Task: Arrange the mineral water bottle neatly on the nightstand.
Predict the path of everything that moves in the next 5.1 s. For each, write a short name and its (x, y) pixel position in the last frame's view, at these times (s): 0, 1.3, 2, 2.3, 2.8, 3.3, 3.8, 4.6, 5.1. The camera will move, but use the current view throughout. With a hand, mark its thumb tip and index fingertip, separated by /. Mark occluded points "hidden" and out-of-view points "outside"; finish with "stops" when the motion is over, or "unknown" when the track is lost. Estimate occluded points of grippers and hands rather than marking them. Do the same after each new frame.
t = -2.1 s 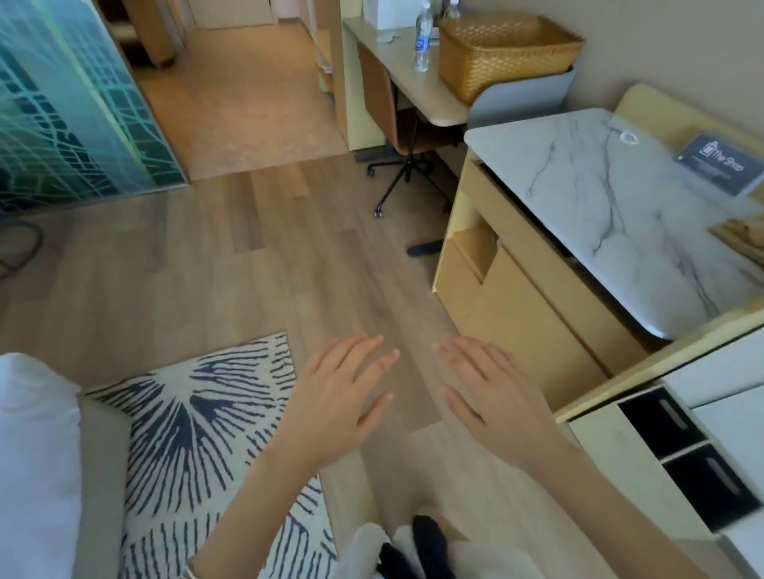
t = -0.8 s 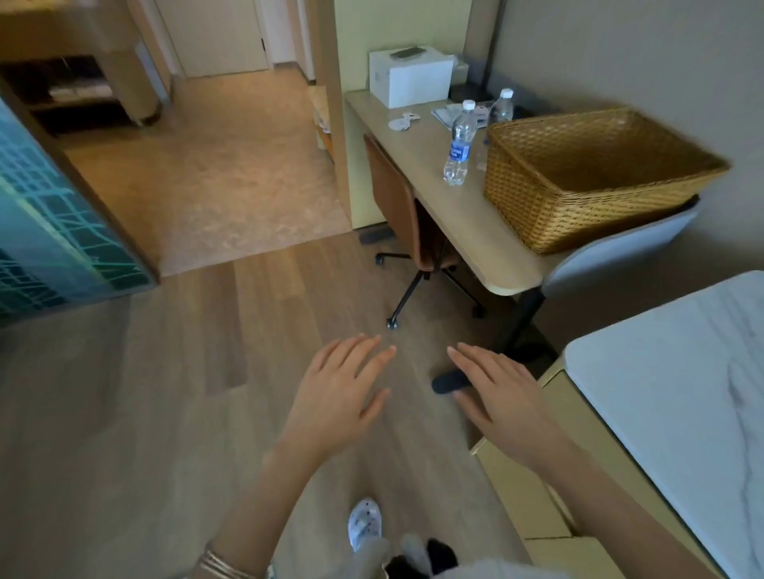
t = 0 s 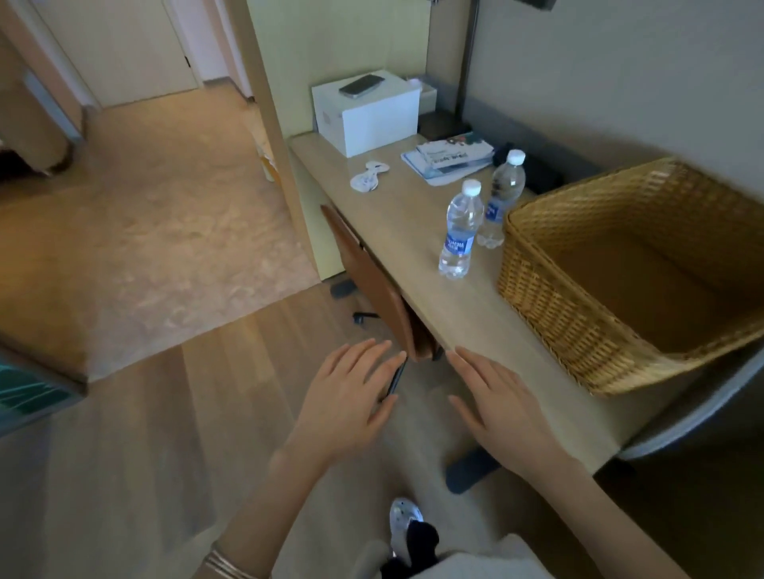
clear water bottle with blue label: (460, 233) (456, 211) (424, 217) (438, 225) (458, 198) (458, 198) (464, 232) (451, 235) (456, 243)
clear water bottle with blue label: (501, 201) (501, 201) (501, 201) (501, 201) (504, 194) (452, 165) (438, 186) (423, 214) (437, 223)
left hand: (393, 394)/(397, 359) (403, 222)/(422, 213) (404, 219)/(419, 215) (418, 226)/(436, 223) (427, 212)/(444, 211) (408, 186)/(423, 178) (429, 192)/(428, 180) (407, 224)/(427, 201) (422, 233)/(447, 206)
right hand: (452, 401)/(450, 354) (443, 232)/(472, 191) (434, 228)/(435, 226) (447, 240)/(453, 236) (488, 198)/(524, 176) (440, 169)/(467, 149) (453, 262)/(468, 222) (436, 259)/(468, 232) (442, 259)/(480, 243)

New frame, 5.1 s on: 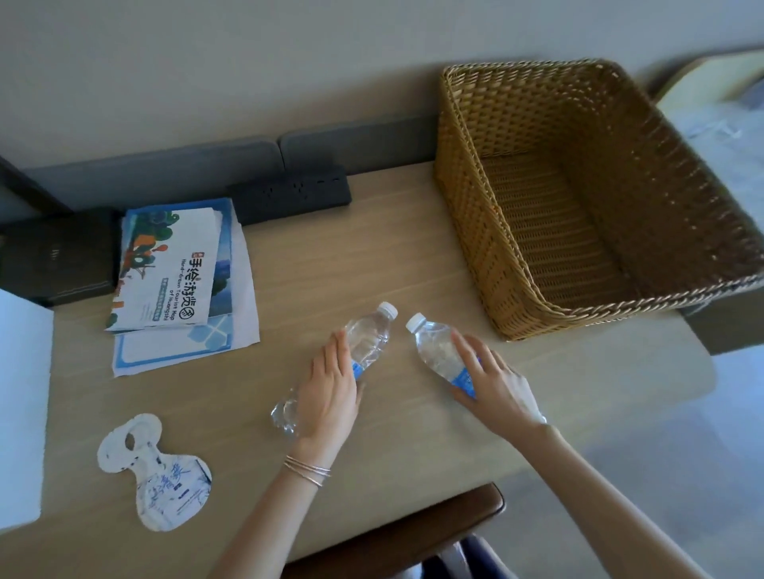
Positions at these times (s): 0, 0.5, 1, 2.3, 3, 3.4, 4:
clear water bottle with blue label: (470, 374) (557, 450) outside outside outside outside outside
clear water bottle with blue label: (341, 364) (428, 398) (758, 544) outside outside outside outside
left hand: (357, 396)/(332, 339) (437, 434)/(431, 369) outside/(762, 491) outside outside outside outside
right hand: (450, 393)/(455, 332) (529, 448)/(563, 386) outside outside outside outside outside

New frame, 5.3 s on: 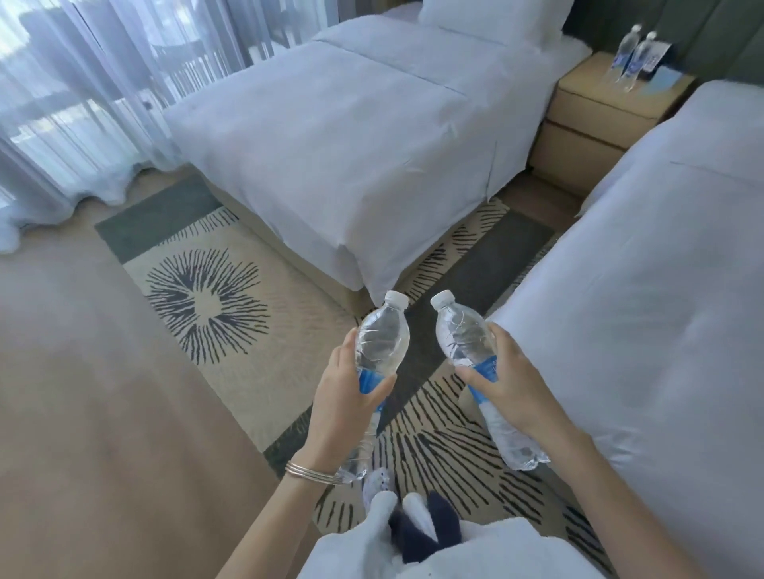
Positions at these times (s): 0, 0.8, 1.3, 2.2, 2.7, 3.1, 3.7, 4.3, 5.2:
clear water bottle with blue label: (485, 377) (497, 185) (524, 129) (585, 50) (639, 5) outside (654, 15) (640, 66) (645, 71)
clear water bottle with blue label: (372, 380) (425, 172) (471, 118) (544, 45) (601, 8) outside (632, 16) (623, 58) (627, 67)
left hand: (392, 373)/(356, 322) (439, 180)/(425, 153) (484, 125)/(475, 109) (553, 53)/(547, 42) (609, 14)/(602, 3) outside (638, 21)/(634, 11) (629, 61)/(626, 48) (621, 81)/(621, 69)
right hand: (457, 364)/(485, 317) (480, 184)/(503, 165) (511, 130)/(535, 119) (575, 53)/(595, 49) (629, 10)/(650, 1) outside (648, 15)/(668, 14) (633, 66)/(655, 61) (625, 89)/(649, 77)

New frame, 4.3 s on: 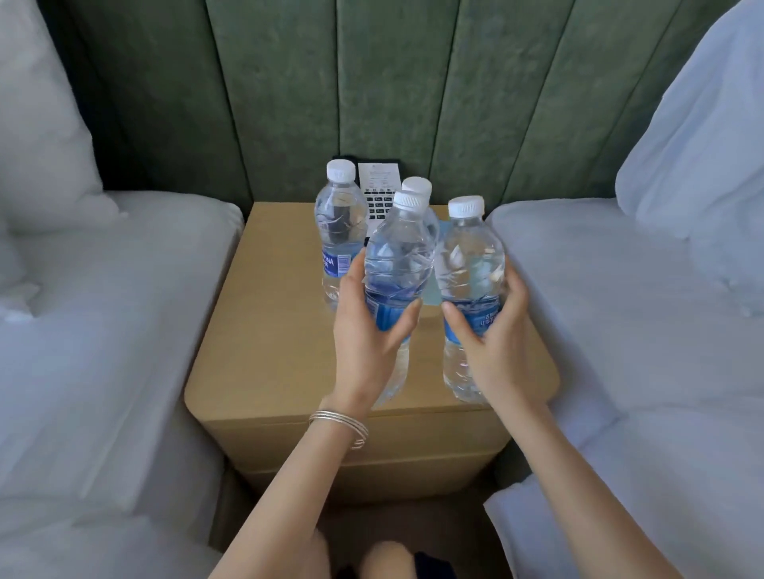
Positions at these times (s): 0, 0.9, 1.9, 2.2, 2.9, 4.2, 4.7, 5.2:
clear water bottle with blue label: (394, 296) (408, 294) (417, 290) stops
clear water bottle with blue label: (340, 239) (340, 239) (343, 242) (322, 243) (288, 221) (300, 174) (302, 165) (301, 160)
left hand: (419, 297)/(370, 246) (420, 344)/(384, 294) (356, 302)/(322, 263) (345, 306)/(305, 286) (319, 282)/(282, 264) (315, 242)/(307, 216) (326, 237)/(314, 210) (325, 231)/(313, 204)
right hand: (440, 304)/(493, 264) (439, 353)/(494, 306) (365, 387)/(365, 360) (362, 384)/(361, 371) (321, 385)/(318, 328) (316, 363)/(321, 354) (322, 364)/(314, 348) (330, 354)/(326, 345)

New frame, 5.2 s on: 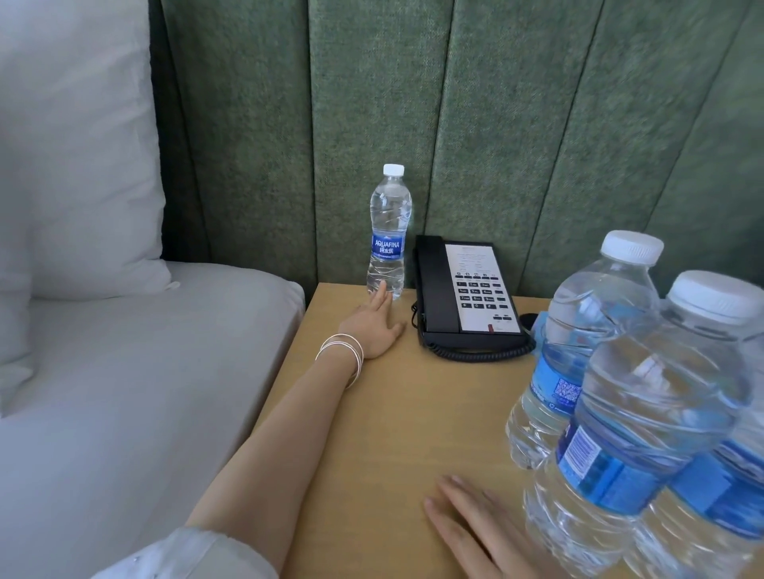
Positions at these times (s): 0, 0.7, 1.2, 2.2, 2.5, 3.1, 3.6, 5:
clear water bottle with blue label: (633, 430) (633, 430) (633, 430) (486, 416) (482, 382) (463, 351) (380, 296) (352, 248)
left hand: (404, 319)/(389, 287) (418, 426)/(398, 381) outside/(541, 491) (488, 535)/(433, 458) (465, 492)/(402, 413) (468, 436)/(417, 397) (390, 417)/(355, 355) (365, 317)/(365, 269)
right hand: (434, 526)/(416, 499) outside/(457, 574) outside outside/(510, 576) outside outside/(489, 502) outside/(464, 475) (445, 540)/(442, 474)

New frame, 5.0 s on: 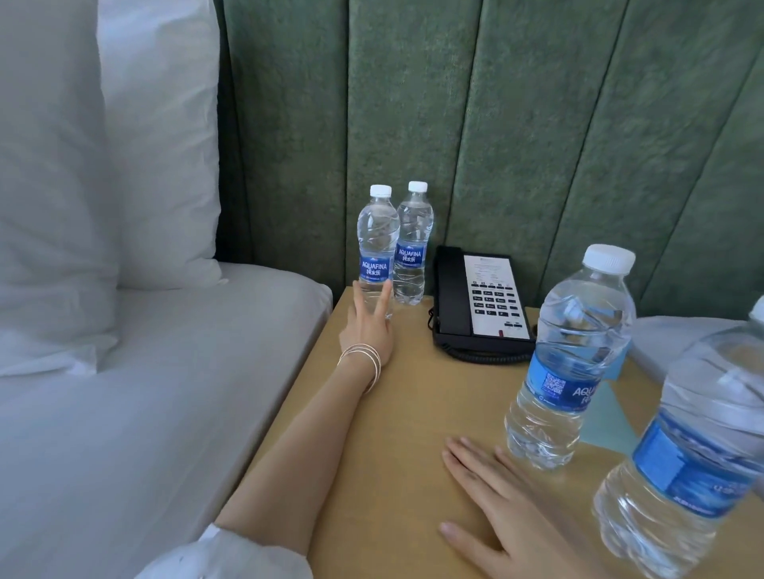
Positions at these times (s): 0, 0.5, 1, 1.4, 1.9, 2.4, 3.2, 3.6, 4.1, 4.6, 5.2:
clear water bottle with blue label: (376, 254) (373, 248) hidden hidden hidden (392, 242) stops
clear water bottle with blue label: (569, 361) (569, 361) (569, 361) (569, 361) (569, 361) (569, 361) (569, 361) (560, 362) (447, 347) (405, 324) (392, 316)
left hand: (385, 317)/(387, 274) (390, 327)/(375, 297) unknown

